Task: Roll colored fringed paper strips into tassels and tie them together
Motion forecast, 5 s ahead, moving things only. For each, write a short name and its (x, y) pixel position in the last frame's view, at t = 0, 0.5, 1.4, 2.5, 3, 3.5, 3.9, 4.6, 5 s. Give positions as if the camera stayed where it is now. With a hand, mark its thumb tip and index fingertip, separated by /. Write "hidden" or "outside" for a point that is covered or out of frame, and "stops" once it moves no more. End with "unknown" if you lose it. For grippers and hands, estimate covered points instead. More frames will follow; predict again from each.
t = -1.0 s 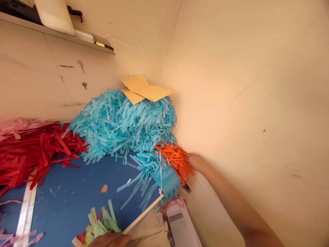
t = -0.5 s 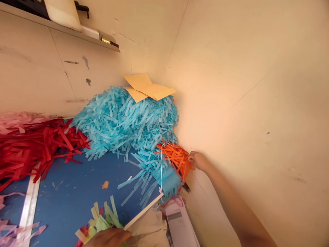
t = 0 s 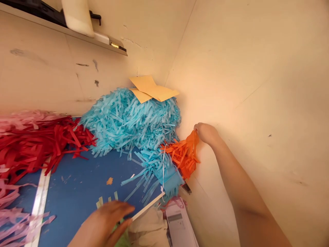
orange fringed paper strip: (189, 145) (132, 145) outside (97, 181) (100, 187) (92, 190) (93, 192) (93, 192) (96, 190)
left hand: (130, 218)/(134, 210) (125, 150)/(129, 135) unknown
right hand: (199, 131)/(195, 132) (134, 129)/(134, 132) outside (138, 149)/(138, 145) (115, 170)/(118, 164) (107, 192)/(107, 193) (105, 184)/(108, 187) (106, 181)/(109, 181) (106, 177)/(107, 172)

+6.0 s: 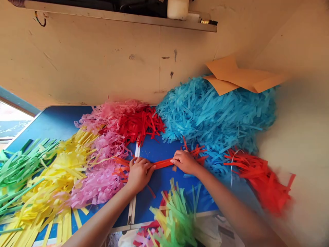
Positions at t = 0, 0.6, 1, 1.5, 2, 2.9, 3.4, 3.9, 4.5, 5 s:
left hand: (155, 165)/(154, 168) (155, 162)/(152, 165) (157, 168)/(159, 166) (154, 163)/(157, 165) (154, 162)/(153, 164) (158, 163)/(161, 164) (158, 162)/(159, 164) (156, 163)/(154, 164) (159, 164)/(164, 165) (158, 168)/(162, 170)
right hand: (172, 160)/(174, 166) (172, 157)/(175, 159) (167, 166)/(168, 167) (169, 162)/(170, 163) (174, 160)/(175, 160) (166, 161)/(167, 164) (166, 160)/(166, 163) (174, 160)/(175, 161) (168, 162)/(167, 161) (162, 168)/(162, 171)

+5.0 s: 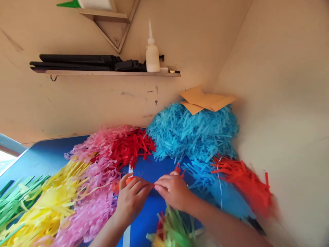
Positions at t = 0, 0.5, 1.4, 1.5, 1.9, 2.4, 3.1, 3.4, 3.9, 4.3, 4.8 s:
orange fringed paper strip: (154, 185) (158, 192) (141, 220) (145, 222) (148, 227) (148, 231) (149, 233) (150, 233) (159, 242) (158, 245) (157, 246)
left hand: (150, 184)/(154, 185) (151, 193)/(156, 192) (135, 189)/(135, 192) (140, 188)/(140, 193) (145, 192)/(146, 198) (147, 195)/(149, 201) (151, 192)/(151, 198) (157, 193)/(159, 196) (166, 203)/(169, 205) (169, 208)/(169, 210) (166, 208)/(168, 211)
right hand: (154, 184)/(154, 188) (156, 193)/(159, 194) (173, 162)/(168, 162) (174, 159)/(169, 157) (172, 153)/(169, 152) (171, 154)/(170, 152) (179, 162)/(176, 162) (168, 186)/(166, 187) (171, 201)/(170, 202) (171, 207)/(173, 202) (172, 206)/(171, 205)

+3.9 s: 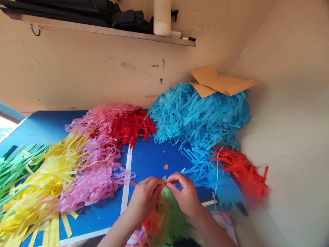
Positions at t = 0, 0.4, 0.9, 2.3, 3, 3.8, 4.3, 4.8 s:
orange fringed paper strip: (153, 216) (152, 219) (152, 221) (154, 218) (163, 213) (157, 200) (181, 223) (165, 204)
white string: (217, 175) (217, 175) (217, 175) (217, 175) (217, 175) (217, 171) (197, 185) (197, 199)
left hand: (163, 184)/(165, 186) (166, 189)/(165, 190) (163, 188)/(165, 192) (165, 192)/(166, 193) (168, 194)/(173, 195) (170, 191)/(167, 193) (200, 203)/(196, 213) (179, 232)/(176, 239)
right hand: (168, 183)/(167, 183) (168, 188)/(170, 184) (169, 187)/(168, 187) (171, 191)/(171, 195) (176, 191)/(174, 195) (220, 169)/(220, 173) (201, 186)/(197, 192) (219, 169)/(214, 171)

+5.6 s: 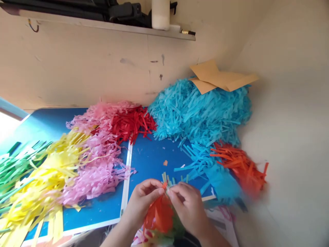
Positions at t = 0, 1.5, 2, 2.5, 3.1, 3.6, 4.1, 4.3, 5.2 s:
orange fringed paper strip: (159, 211) hidden (150, 192) (153, 202) stops
blue fringed paper strip: hidden (216, 176) (219, 180) (225, 184) (238, 164) (145, 151) (76, 147) (96, 149) (148, 158)
white string: (168, 190) (192, 156) stops
right hand: (171, 189)/(170, 201) (224, 185)/(218, 181) (222, 179)/(219, 182) (229, 174)/(227, 176) (277, 140)/(272, 141) (142, 144)/(136, 145) (67, 177)/(53, 157) (84, 175)/(76, 163) (150, 163)/(152, 154)

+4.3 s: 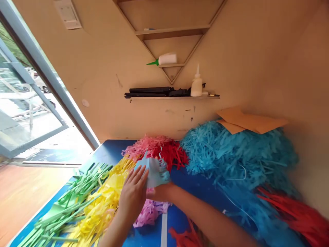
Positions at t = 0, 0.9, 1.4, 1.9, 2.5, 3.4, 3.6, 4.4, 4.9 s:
blue fringed paper strip: (152, 172) (186, 191) (193, 193) (191, 191) (192, 191) (192, 187) (191, 186) (191, 187) (190, 184)
left hand: (143, 183)/(150, 171) (189, 207)/(193, 199) (190, 202)/(194, 200) (185, 188)/(183, 191) (185, 187)/(181, 190) (185, 190)/(188, 189) (183, 188)/(185, 188) (185, 185)/(182, 189) (186, 186)/(189, 188)
right hand: (143, 194)/(138, 181) (190, 197)/(189, 187) (201, 208)/(196, 198) (199, 188)/(199, 191) (199, 188)/(201, 191) (202, 192)/(195, 187) (199, 193)/(197, 188) (198, 184)/(200, 187) (194, 188)/(194, 190)

